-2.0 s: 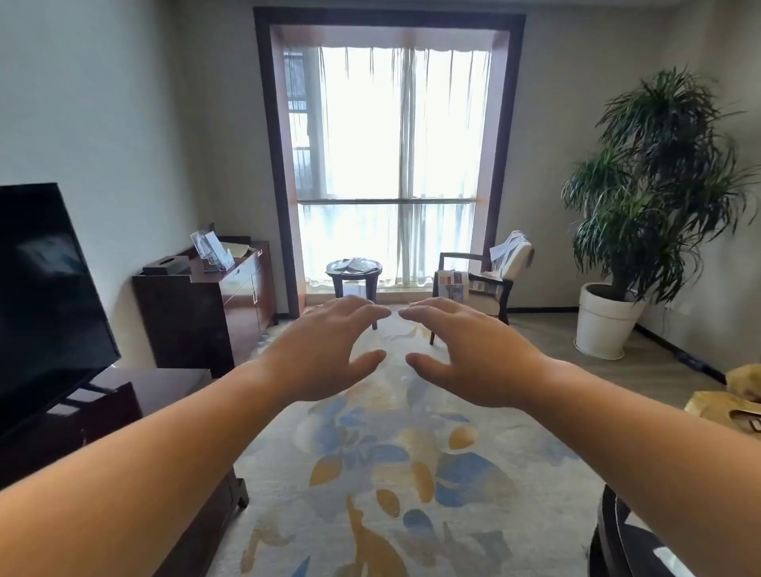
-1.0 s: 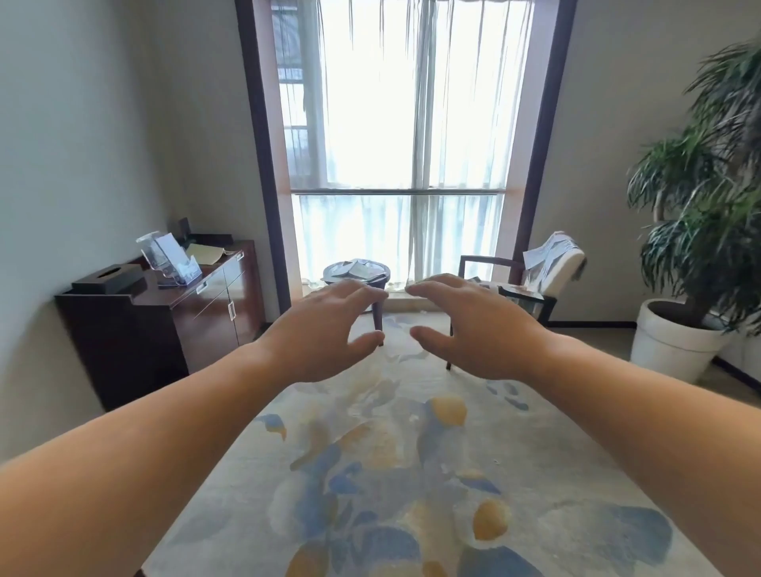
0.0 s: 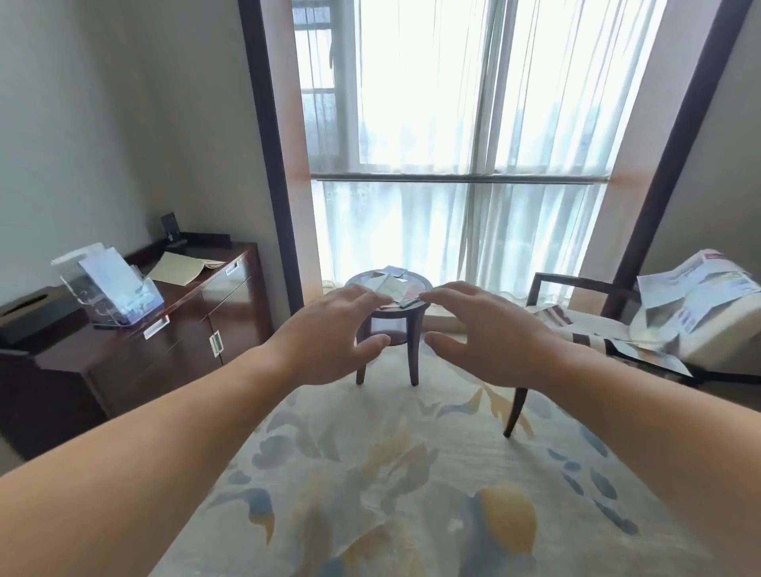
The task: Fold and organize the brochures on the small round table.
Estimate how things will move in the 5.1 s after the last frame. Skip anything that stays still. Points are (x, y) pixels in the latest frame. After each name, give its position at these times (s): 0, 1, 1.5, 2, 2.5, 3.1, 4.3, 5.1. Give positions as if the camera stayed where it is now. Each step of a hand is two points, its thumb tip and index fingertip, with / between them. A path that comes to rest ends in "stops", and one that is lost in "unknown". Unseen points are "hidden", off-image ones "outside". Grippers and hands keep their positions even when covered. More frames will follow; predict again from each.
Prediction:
pale blue illustrated brochure: (394, 287) (394, 287) (394, 287) (394, 287) (394, 287) (385, 286) (382, 253) (408, 288)
left hand: (390, 336)/(391, 295) (392, 218)/(394, 206) (384, 225)/(387, 218) (390, 231)/(392, 227) (390, 256)/(389, 253) (388, 285)/(385, 276) (374, 252)/(377, 252) (403, 284)/(396, 277)
right hand: (422, 333)/(415, 291) (400, 217)/(399, 202) (391, 217)/(392, 208) (394, 224)/(394, 219) (395, 245)/(395, 243) (391, 269)/(392, 269) (391, 258)/(399, 261) (415, 286)/(424, 282)

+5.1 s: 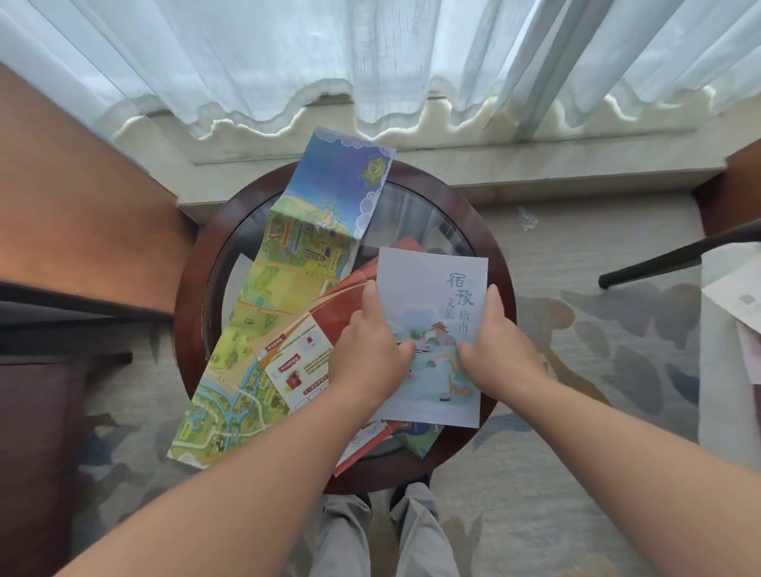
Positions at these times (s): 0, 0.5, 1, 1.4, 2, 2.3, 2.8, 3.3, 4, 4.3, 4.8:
pale blue illustrated brochure: (429, 337) (423, 336) (422, 336) (421, 335) (423, 334) (424, 331) (439, 326) (454, 331) stops
red fire safety brochure: (363, 347) (363, 347) (363, 347) (363, 347) (363, 347) (358, 343) (333, 308) (349, 306) (377, 306) (378, 306) (382, 312)
left hand: (411, 339)/(370, 278) (455, 310)/(444, 263) (464, 314)/(449, 265) (443, 320)/(416, 263) (334, 301)/(321, 282) (332, 285)/(312, 285) (323, 224)/(313, 237) (329, 205)/(323, 220) (287, 248)/(301, 232) (268, 235)/(285, 234) (311, 230)/(311, 245)
right hand: (462, 340)/(488, 287) (440, 365)/(455, 281) (440, 366)/(458, 277) (438, 369)/(459, 278) (424, 368)/(435, 286) (380, 401)/(356, 329) (371, 389)/(381, 320) (409, 277)/(402, 268) (445, 275)/(437, 270) (456, 272)/(447, 267) (461, 277)/(448, 272)

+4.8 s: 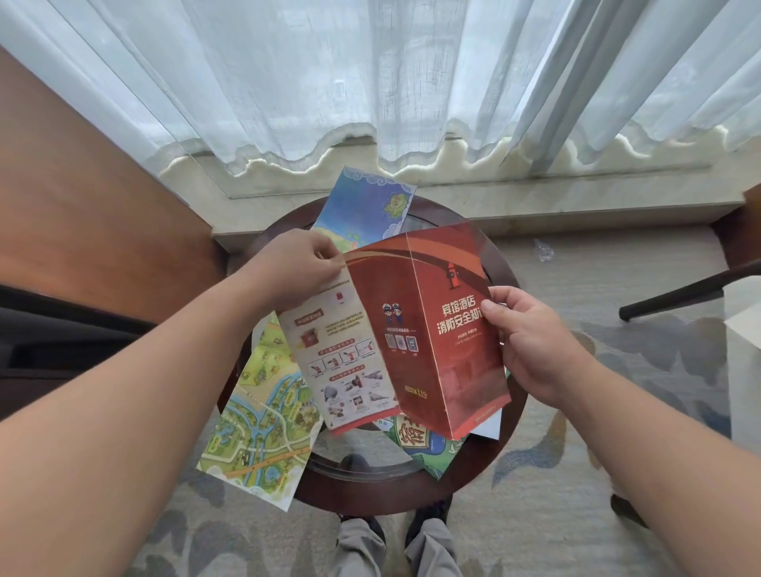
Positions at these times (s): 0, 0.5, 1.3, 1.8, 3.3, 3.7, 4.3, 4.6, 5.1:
pale blue illustrated brochure: (487, 422) (487, 422) (487, 422) (487, 422) (500, 355) (487, 369) stops
red fire safety brochure: (404, 333) (384, 355) (439, 352) (444, 353) (481, 344) (476, 348) stops
blue and green fold-out map: (291, 339) (291, 339) (291, 339) (291, 339) (314, 323) (322, 325) (311, 330) (305, 288) (309, 301)
left hand: (342, 257)/(341, 270) (399, 274)/(402, 280) (457, 343)/(455, 296) (461, 373)/(454, 329) (377, 319)/(373, 309) (293, 348)/(283, 316) (297, 336)/(280, 298) (258, 302)/(242, 288) (282, 269)/(297, 272)
right hand: (478, 302)/(466, 297) (408, 344)/(411, 334) (465, 347)/(483, 329) (459, 375)/(472, 294) (413, 411)/(432, 319) (343, 322)/(355, 258) (351, 259)/(347, 260) (360, 224)/(356, 228) (303, 361)/(287, 320)

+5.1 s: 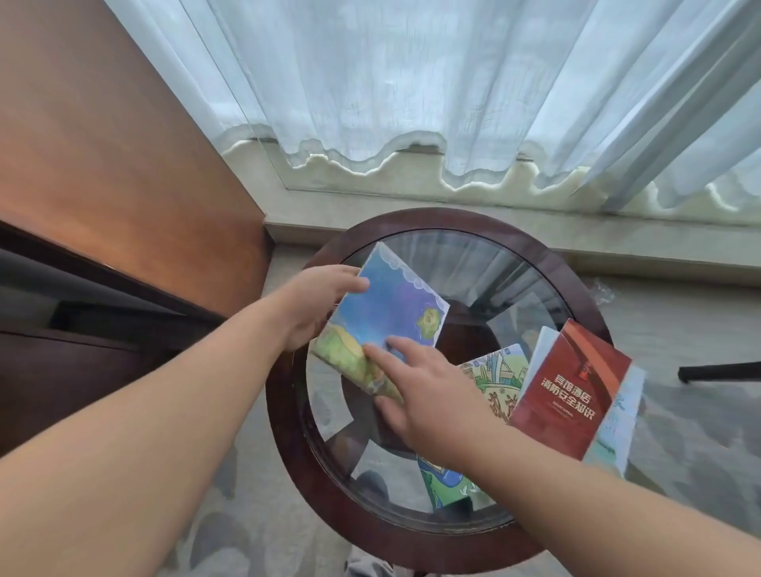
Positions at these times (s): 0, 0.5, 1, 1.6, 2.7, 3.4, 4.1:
blue and green fold-out map: (380, 321) (393, 321) (393, 316) (395, 314) (425, 304) (439, 317) (447, 321)
green cartoon tourism brochure: (478, 422) (478, 422) (478, 422) (478, 422) (466, 441) (345, 337) (346, 320)
left hand: (366, 286)/(381, 292) (400, 289)/(407, 248) (427, 320)/(423, 277) (405, 318)/(370, 269) (457, 396)/(427, 376) (356, 307)/(341, 268) (382, 358)/(376, 313)
right hand: (377, 392)/(364, 342) (435, 363)/(438, 300) (419, 332)/(435, 271) (427, 362)/(438, 271) (453, 353)/(466, 294) (466, 369)/(475, 310) (441, 373)/(450, 300)

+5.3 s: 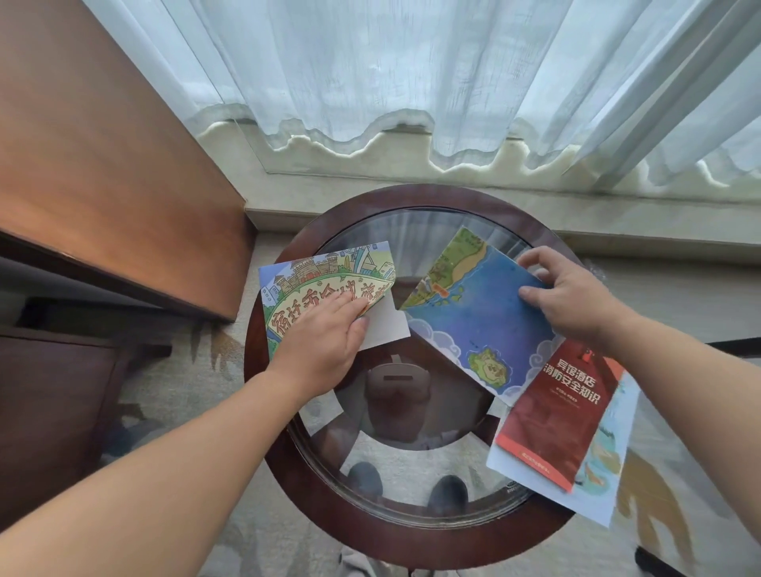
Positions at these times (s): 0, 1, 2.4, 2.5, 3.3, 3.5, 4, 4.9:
blue and green fold-out map: (482, 313) (409, 342) (410, 326) (409, 326) (421, 319) (430, 322) (423, 325) (413, 274)
green cartoon tourism brochure: (332, 301) (324, 301) (364, 312) (373, 304) (396, 285) (409, 284) (417, 305) (415, 272)
left hand: (361, 315)/(364, 292) (358, 311)/(366, 290) (345, 293)/(303, 255) (356, 301)/(316, 259) (321, 265)/(330, 243) (326, 269)/(340, 247) (338, 270)/(356, 249) (353, 286)/(350, 265)
right hand: (521, 289)/(513, 277) (417, 284)/(415, 259) (441, 318)/(456, 279) (432, 319)/(457, 277) (476, 291)/(464, 279) (487, 283)/(474, 284) (498, 280)/(476, 286) (484, 218)/(469, 248)

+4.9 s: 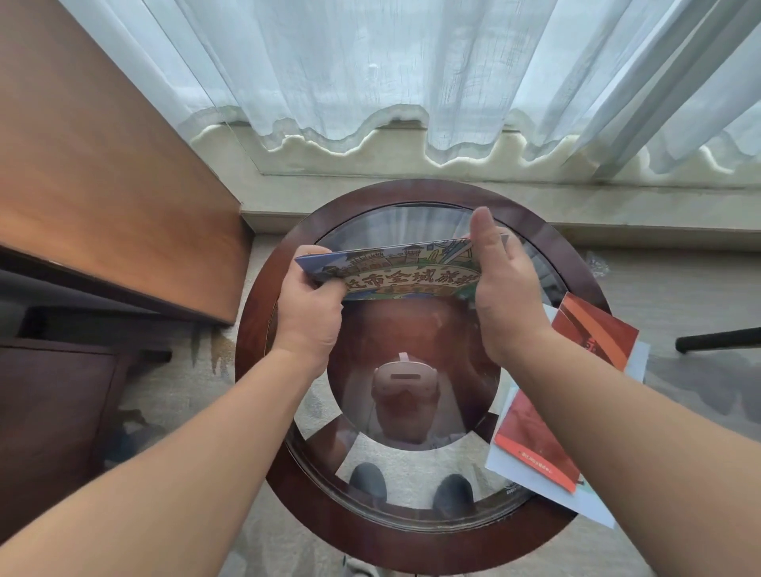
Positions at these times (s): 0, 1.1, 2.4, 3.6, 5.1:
pale blue illustrated brochure: (568, 415) (568, 415) (568, 415) (568, 415) (503, 400)
red fire safety brochure: (567, 391) (567, 391) (567, 391) (567, 391) (518, 394)
blue and green fold-out map: (401, 271) (391, 326) (389, 325) (385, 328) (371, 322)
green cartoon tourism brochure: (401, 269) (392, 321) (389, 322) (385, 326) (369, 319)
left hand: (341, 286)/(337, 264) (350, 310)/(331, 298) (411, 299)/(401, 263) (379, 330)/(355, 276) (397, 360)/(396, 312)
right hand: (469, 210)/(456, 242) (438, 312)/(450, 277) (408, 376)/(411, 293) (392, 354)/(415, 281) (508, 404)/(557, 328)

